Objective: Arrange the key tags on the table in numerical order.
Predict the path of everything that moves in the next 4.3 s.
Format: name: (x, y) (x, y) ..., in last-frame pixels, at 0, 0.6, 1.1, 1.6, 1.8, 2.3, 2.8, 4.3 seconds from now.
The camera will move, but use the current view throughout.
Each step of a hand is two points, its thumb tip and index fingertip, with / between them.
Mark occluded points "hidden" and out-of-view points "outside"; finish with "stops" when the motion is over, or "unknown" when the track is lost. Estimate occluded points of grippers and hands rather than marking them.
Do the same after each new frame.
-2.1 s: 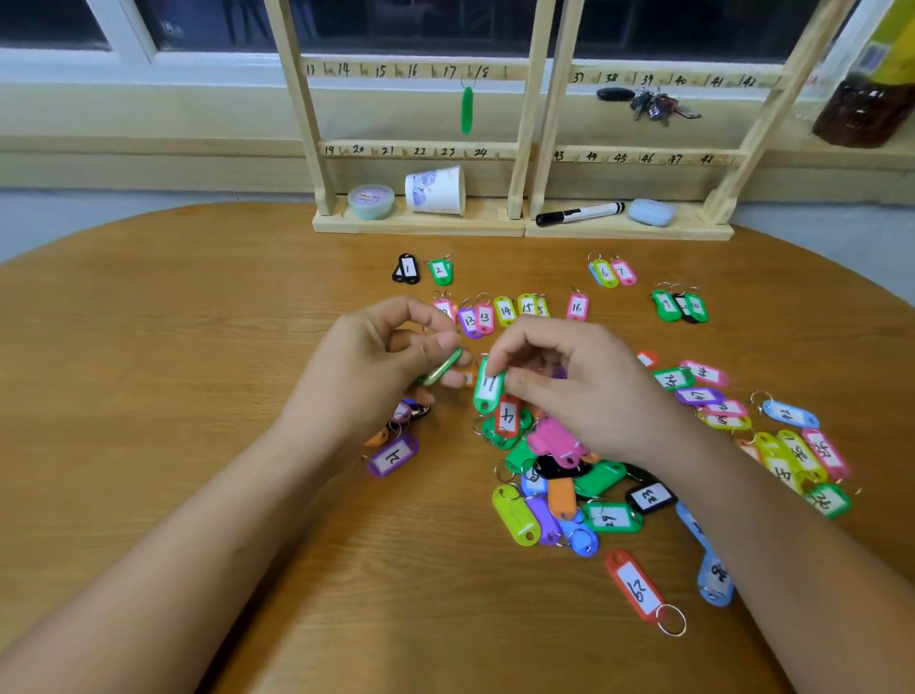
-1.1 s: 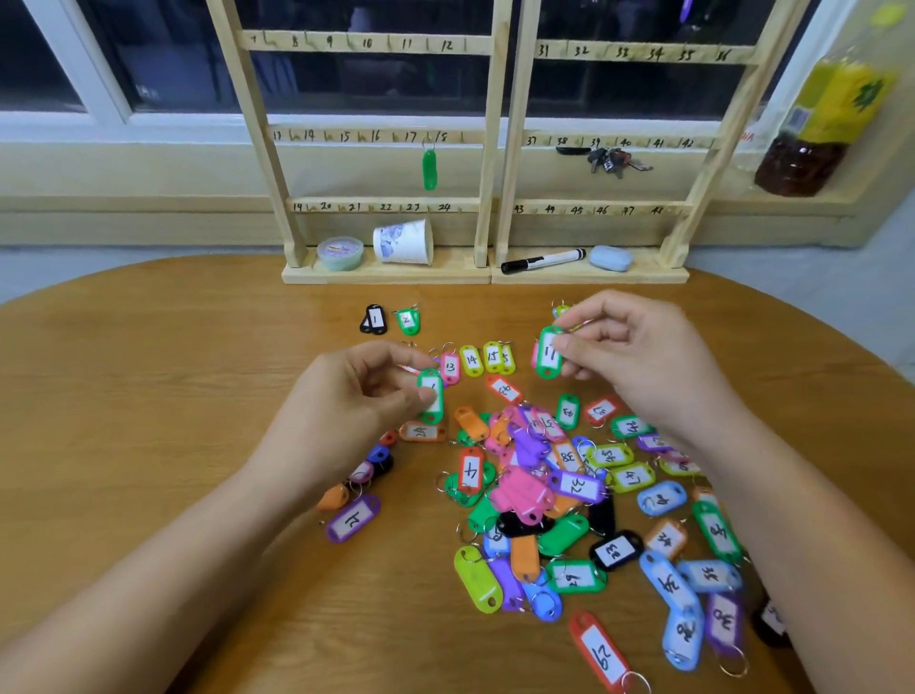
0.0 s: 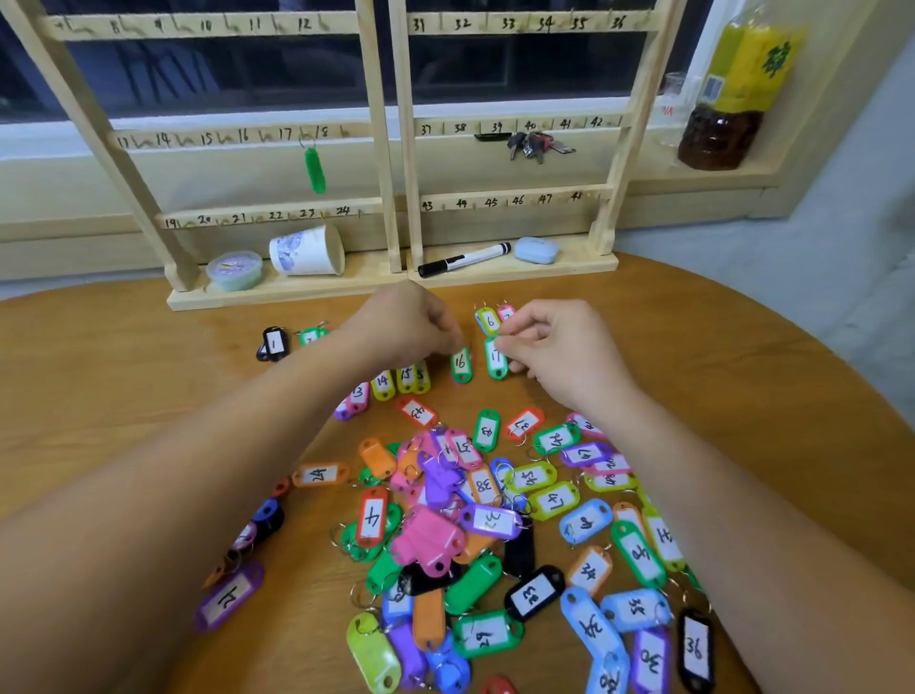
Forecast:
pink key tag 7: (506, 312) (506, 312) (513, 324) (505, 322) (503, 322) (496, 320) (477, 327) (477, 327)
orange key tag 24: (320, 475) (320, 475) (320, 475) (320, 475) (320, 475) (320, 475) (320, 475) (354, 476)
green key tag 43: (486, 431) (486, 431) (486, 431) (486, 431) (486, 431) (486, 431) (486, 431) (505, 450)
left hand: (461, 345)/(457, 345) (460, 327)/(450, 328) (340, 348)/(353, 352) (318, 383)/(337, 381) (313, 386)/(331, 382) (284, 408)/(294, 407) (268, 446)/(273, 449) (344, 468)/(352, 452)
right hand: (499, 341)/(501, 335) (512, 321)/(505, 329) (544, 319)/(498, 300) (515, 324)/(471, 307) (525, 312)/(486, 292) (533, 304)/(503, 299) (556, 304)/(517, 290) (505, 457)/(496, 445)

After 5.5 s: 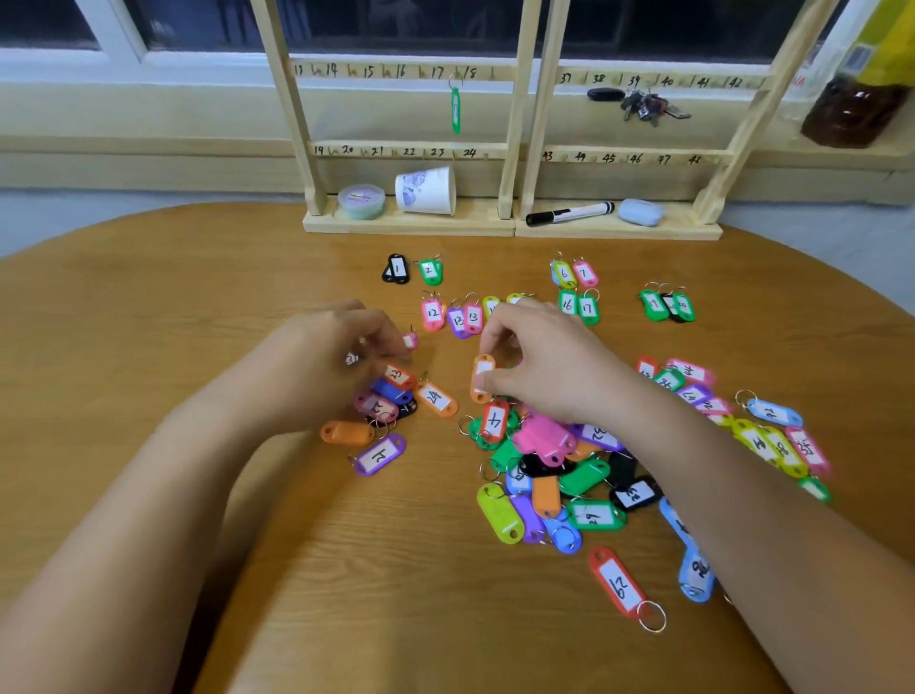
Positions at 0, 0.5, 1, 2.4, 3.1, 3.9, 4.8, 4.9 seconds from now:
orange key tag 11: (483, 378) (511, 370) (520, 361) (469, 310) (409, 306) stops
red key tag 4: (495, 421) (495, 421) (500, 414) (493, 398) (418, 339) (429, 315) (479, 270) (480, 269)
left hand: (383, 367)/(404, 360) (402, 383)/(400, 372) (511, 431)/(498, 392) (484, 402)/(483, 394) (406, 333)/(410, 320) (416, 300)/(377, 279) (415, 342)/(413, 338) (413, 344)/(411, 340)
right hand: (471, 381)/(485, 354) (511, 361)/(520, 349) (531, 337)/(524, 335) (474, 291)/(479, 285) (410, 267)/(414, 279) (443, 325)/(440, 310) (487, 275)/(493, 269) (489, 275)/(496, 270)

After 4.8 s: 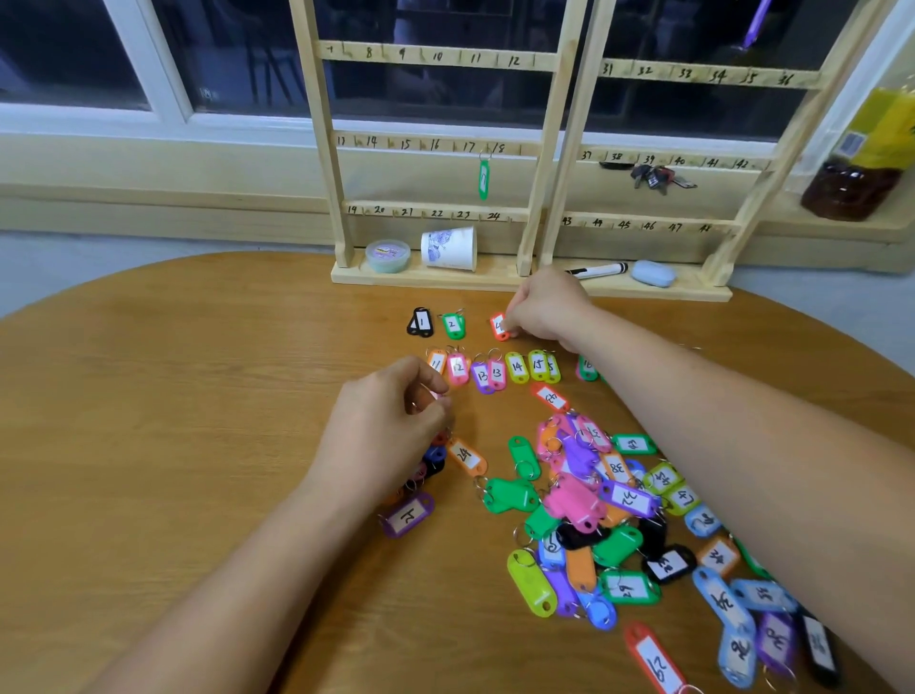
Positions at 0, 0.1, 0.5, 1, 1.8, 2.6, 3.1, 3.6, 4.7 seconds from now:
green key tag 18: (523, 458) (523, 458) (523, 458) (523, 458) (518, 452) (508, 460) (511, 458) (514, 462) (516, 406)
left hand: (444, 399)/(444, 396) (442, 401)/(441, 398) (437, 399)/(441, 397) (452, 438)/(463, 428) (372, 395)/(371, 390) (425, 434)/(425, 418) (425, 457)/(416, 439) (428, 401)/(418, 390) (479, 404)/(497, 383)
right hand: (508, 331)/(514, 324) (510, 330)/(516, 326) (531, 310)/(525, 314) (544, 431)/(534, 425) (514, 455)/(516, 440) (531, 442)/(513, 445) (504, 454)/(505, 440) (503, 458)/(517, 448) (522, 411)/(528, 400)

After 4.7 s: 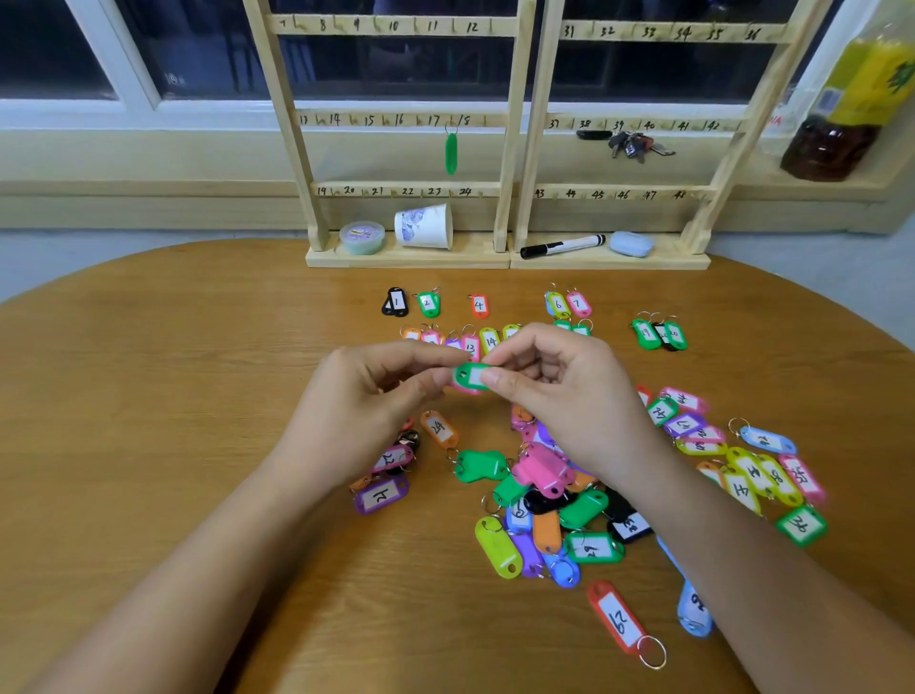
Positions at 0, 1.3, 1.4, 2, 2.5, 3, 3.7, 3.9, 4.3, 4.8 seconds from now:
green key tag 18: (476, 376) (463, 350) (468, 350) (477, 351) (611, 308) (619, 338) stops
left hand: (441, 376)/(459, 354) (442, 355)/(445, 343) (447, 356)/(450, 344) (469, 377)/(462, 361) (470, 388)/(471, 373) (480, 418)/(481, 404) (583, 396)/(593, 385) (600, 402)/(605, 387) (553, 367)/(566, 366) (481, 382)/(526, 353)
right hand: (485, 381)/(491, 370) (482, 369)/(496, 374) (479, 373)/(486, 375) (491, 352)/(500, 346) (618, 311)/(619, 298) (620, 331)/(622, 327) (688, 405)/(688, 391) (697, 435)/(691, 409) (667, 411)/(663, 399) (635, 406)/(597, 399)

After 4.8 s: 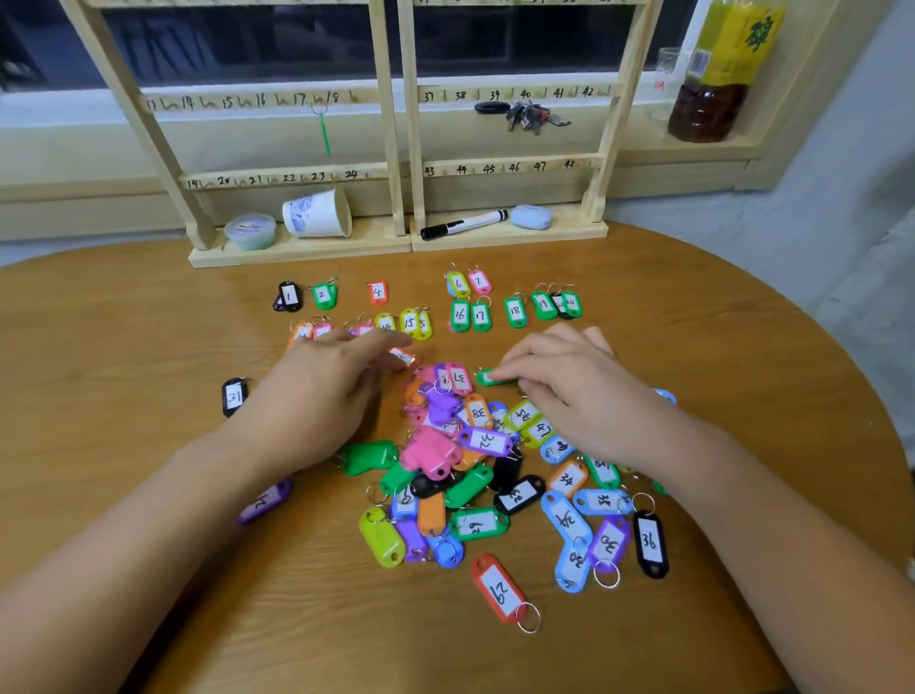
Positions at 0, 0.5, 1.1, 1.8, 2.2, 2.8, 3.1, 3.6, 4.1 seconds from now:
purple key tag 21: hidden hidden (459, 376) (470, 376) (477, 378) (461, 390) (459, 360) (463, 344) (467, 343)
red key tag 26: (402, 356) (368, 384) hidden hidden hidden hidden hidden hidden hidden
pink key tag 25: hidden hidden (429, 371) (430, 376) (404, 365) stops
pink key tag 37: (459, 379) (458, 379) (491, 378) (493, 372) stops
orange key tag 28: hidden hidden (407, 391) (407, 391) (407, 391) (395, 408) (390, 416) (400, 418) (395, 428)
left hand: (367, 371)/(411, 337) (356, 400)/(404, 363) (384, 386)/(403, 376) (441, 373)/(430, 363) (384, 380)/(413, 364) (407, 396)/(405, 390) (400, 425)/(393, 403) (373, 416)/(400, 399) (388, 380)/(422, 366)
right hand: (525, 378)/(489, 375) (512, 388)/(457, 378) (487, 358)/(479, 364) (471, 375)/(458, 356) (482, 368)/(462, 360) (466, 389)/(476, 374) (468, 371)/(464, 357) (476, 354)/(475, 344) (478, 349)/(478, 343)

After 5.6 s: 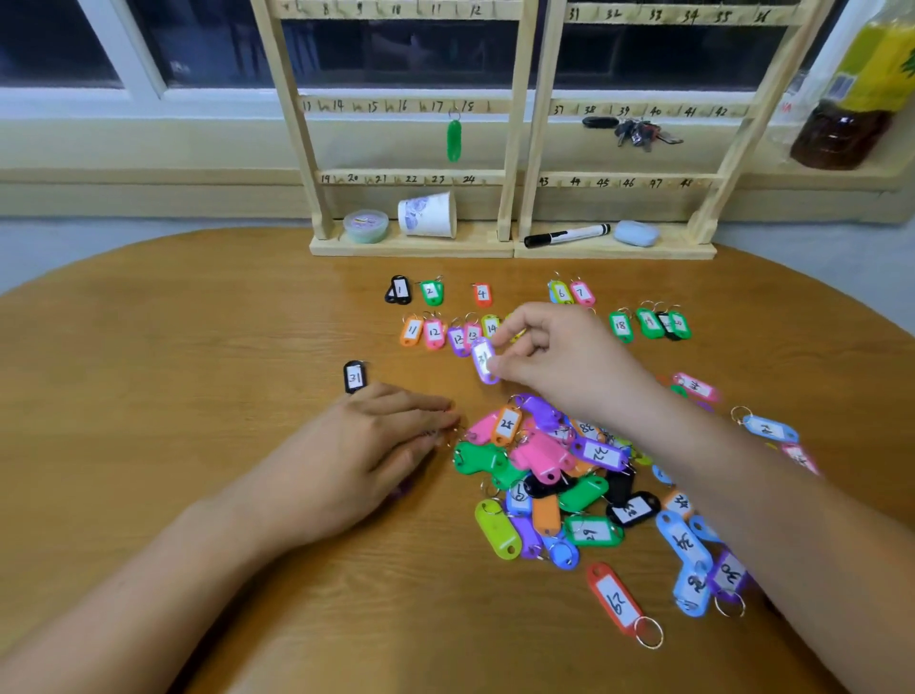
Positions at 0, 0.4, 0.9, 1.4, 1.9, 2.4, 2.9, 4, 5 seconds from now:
purple key tag 21: (485, 361) (413, 375) (402, 385) (402, 385) (402, 385) (401, 383) (404, 392) (386, 361) (386, 361)
black key tag 21: (355, 376) (355, 376) (355, 376) (355, 376) (356, 388) (361, 397) (398, 382) (391, 368) (391, 368)
red key tag 23: hidden (314, 465) (314, 465) (314, 465) (314, 465) (314, 465) (314, 465) (315, 484) (313, 495)
dark blue key tag: hidden hidden (292, 490) (292, 490) (292, 490) (292, 490) (292, 490) (292, 490) (287, 513)
left hand: (434, 439)/(459, 416) (353, 408)/(382, 383) (339, 434)/(357, 411) (335, 467)/(348, 470) (370, 391)/(356, 371) (358, 387)/(354, 377) (400, 363)/(392, 363) (348, 427)/(339, 417) (341, 493)/(341, 470)
right hand: (494, 364)/(498, 352) (419, 375)/(429, 368) (435, 418)/(452, 406) (433, 429)/(442, 417) (432, 428)/(438, 422) (403, 389)/(419, 385) (417, 374)/(422, 389) (355, 454)/(383, 440) (361, 472)/(382, 446)

